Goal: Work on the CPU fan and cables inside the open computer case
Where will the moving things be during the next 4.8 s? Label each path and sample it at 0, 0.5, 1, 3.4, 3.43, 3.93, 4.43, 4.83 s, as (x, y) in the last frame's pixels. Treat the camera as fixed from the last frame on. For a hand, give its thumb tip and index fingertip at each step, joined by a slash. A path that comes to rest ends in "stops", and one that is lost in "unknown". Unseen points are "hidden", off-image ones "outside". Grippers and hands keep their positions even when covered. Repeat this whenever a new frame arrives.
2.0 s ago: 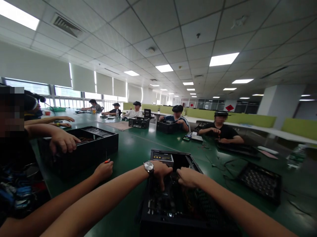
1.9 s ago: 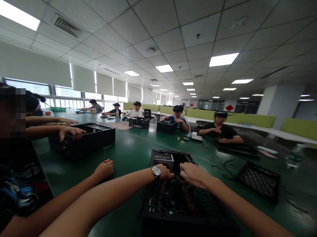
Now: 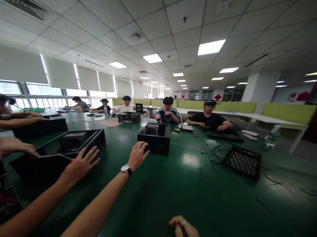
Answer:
black computer case with dark blue fan: (155, 138) (156, 156) (163, 212) (169, 207) (169, 207) (175, 211) (133, 176) (54, 161)
dark blue CPU fan: hidden hidden (142, 192) (150, 189) (150, 189) (140, 193) (140, 193) hidden
left hand: (149, 150)/(149, 145) (156, 163)/(151, 160) outside (150, 199)/(159, 182) (151, 199)/(159, 183) outside/(165, 219) (111, 203)/(123, 189) (113, 209)/(129, 190)

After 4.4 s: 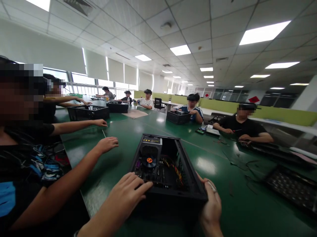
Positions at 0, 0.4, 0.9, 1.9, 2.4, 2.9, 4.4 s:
black computer case with dark blue fan: (166, 174) (84, 112) stops
black computer case with turquoise fan: (178, 117) (178, 117) (178, 117) (190, 214) (188, 217) stops
turquoise CPU fan: hidden hidden (173, 141) (173, 141) (174, 165) (175, 193) (175, 183)
left hand: (141, 193)/(152, 183) (152, 204)/(170, 191) (164, 167)/(165, 156) outside/(203, 226) (177, 205)/(190, 195) (164, 201)/(190, 193) (168, 197)/(188, 176)
right hand: (207, 181)/(201, 179) (151, 145)/(156, 143) unknown

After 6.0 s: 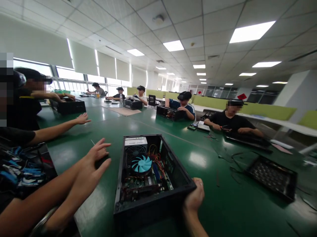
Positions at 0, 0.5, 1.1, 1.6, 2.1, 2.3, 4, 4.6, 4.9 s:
black computer case with turquoise fan: (151, 181) (94, 144) stops
black computer case with blue motherboard: (169, 113) (169, 113) (169, 113) (169, 113) (169, 113) (169, 113) (186, 194) (181, 188) (181, 188)
CPU cooler with silver heatsink: hidden hidden hidden hidden hidden hidden hidden (155, 170) (156, 156)
left hand: (113, 155)/(113, 145) (122, 178)/(125, 171) (156, 189)/(161, 186) (154, 189)/(158, 188) (157, 193)/(162, 190) (157, 193)/(161, 190) (154, 177)/(163, 169) (145, 178)/(160, 172) (152, 159)/(163, 153)
right hand: (201, 181)/(194, 183) (154, 146)/(156, 147) (177, 220)/(175, 229) (175, 220)/(179, 232) (199, 213)/(192, 226) (199, 213)/(191, 225) (231, 218)/(239, 228) (172, 170)/(170, 170) (166, 176)/(160, 174)

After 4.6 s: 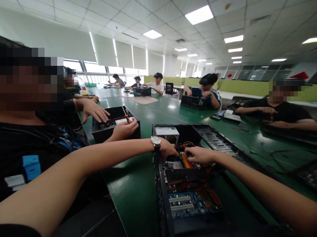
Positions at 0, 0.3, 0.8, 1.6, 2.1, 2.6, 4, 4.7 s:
black computer case with orange-label fan: (194, 102) (194, 102) (194, 102) (194, 102) (194, 102) (194, 102) (220, 186) (213, 200)
black computer case with blue motherboard: (198, 181) (198, 181) (198, 181) (198, 181) (181, 153) (117, 120) stops
CPU cooler with silver heatsink: (171, 157) (173, 143) (170, 149) (172, 158) (156, 141) hidden hidden hidden
black CPU fan with orange label: hidden hidden hidden hidden hidden hidden (190, 164) (187, 177)
left hand: (161, 162)/(176, 159) (168, 146)/(180, 141) (165, 150)/(178, 148) (182, 159)/(184, 153) (143, 162)/(153, 151) (148, 160)/(156, 156) (238, 212)/(214, 193) (179, 179)/(199, 173)
right hand: (189, 159)/(187, 158) (182, 164)/(176, 161) unknown

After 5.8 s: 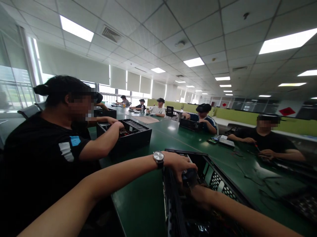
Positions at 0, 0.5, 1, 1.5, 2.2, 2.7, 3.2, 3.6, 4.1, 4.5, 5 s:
black computer case with orange-label fan: (203, 197) (203, 197) (199, 188) (162, 150) (144, 139) (125, 136) stops
black computer case with dark blue fan: (191, 125) (191, 125) (191, 125) (191, 125) (191, 125) (191, 125) (180, 153) (186, 173) (190, 212) stops
black CPU fan with orange label: (189, 178) (186, 185) (180, 173) hidden hidden hidden hidden hidden hidden hidden hidden
dark blue CPU fan: hidden hidden hidden hidden hidden hidden hidden (178, 162) (173, 187) (175, 186) (182, 173)
left hand: (180, 182)/(198, 172) (190, 189)/(194, 183) (174, 182)/(173, 182) (162, 160)/(168, 158) (147, 147)/(150, 138) (168, 166)/(171, 162) (179, 152)/(178, 148) (194, 180)/(184, 180) (167, 188)/(185, 192) (166, 182)/(187, 189) (173, 180)/(191, 169)
right hand: (190, 202)/(188, 201) (236, 204)/(235, 213) (229, 202)/(224, 206) (165, 145)/(165, 147) (219, 232)/outside (217, 231)/outside (221, 229)/(215, 234) (242, 234)/(237, 236) unknown

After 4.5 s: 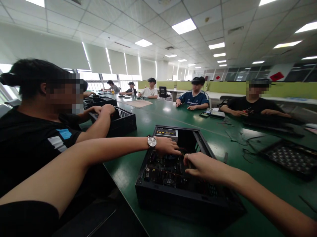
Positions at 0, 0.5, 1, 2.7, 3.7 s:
black computer case with dark blue fan: (183, 178) (183, 178) (183, 178) (171, 152) (135, 121)
dark blue CPU fan: (170, 157) (175, 145) (171, 140) (164, 142) hidden
left hand: (162, 155)/(180, 157) (167, 152)/(183, 140) (166, 149)/(180, 134) (151, 166)/(161, 154) (165, 158)/(168, 149)
right hand: (188, 169)/(186, 168) (181, 169)/(180, 172) (167, 160)/(162, 155) (205, 157)/(204, 156) (173, 145)/(171, 145)

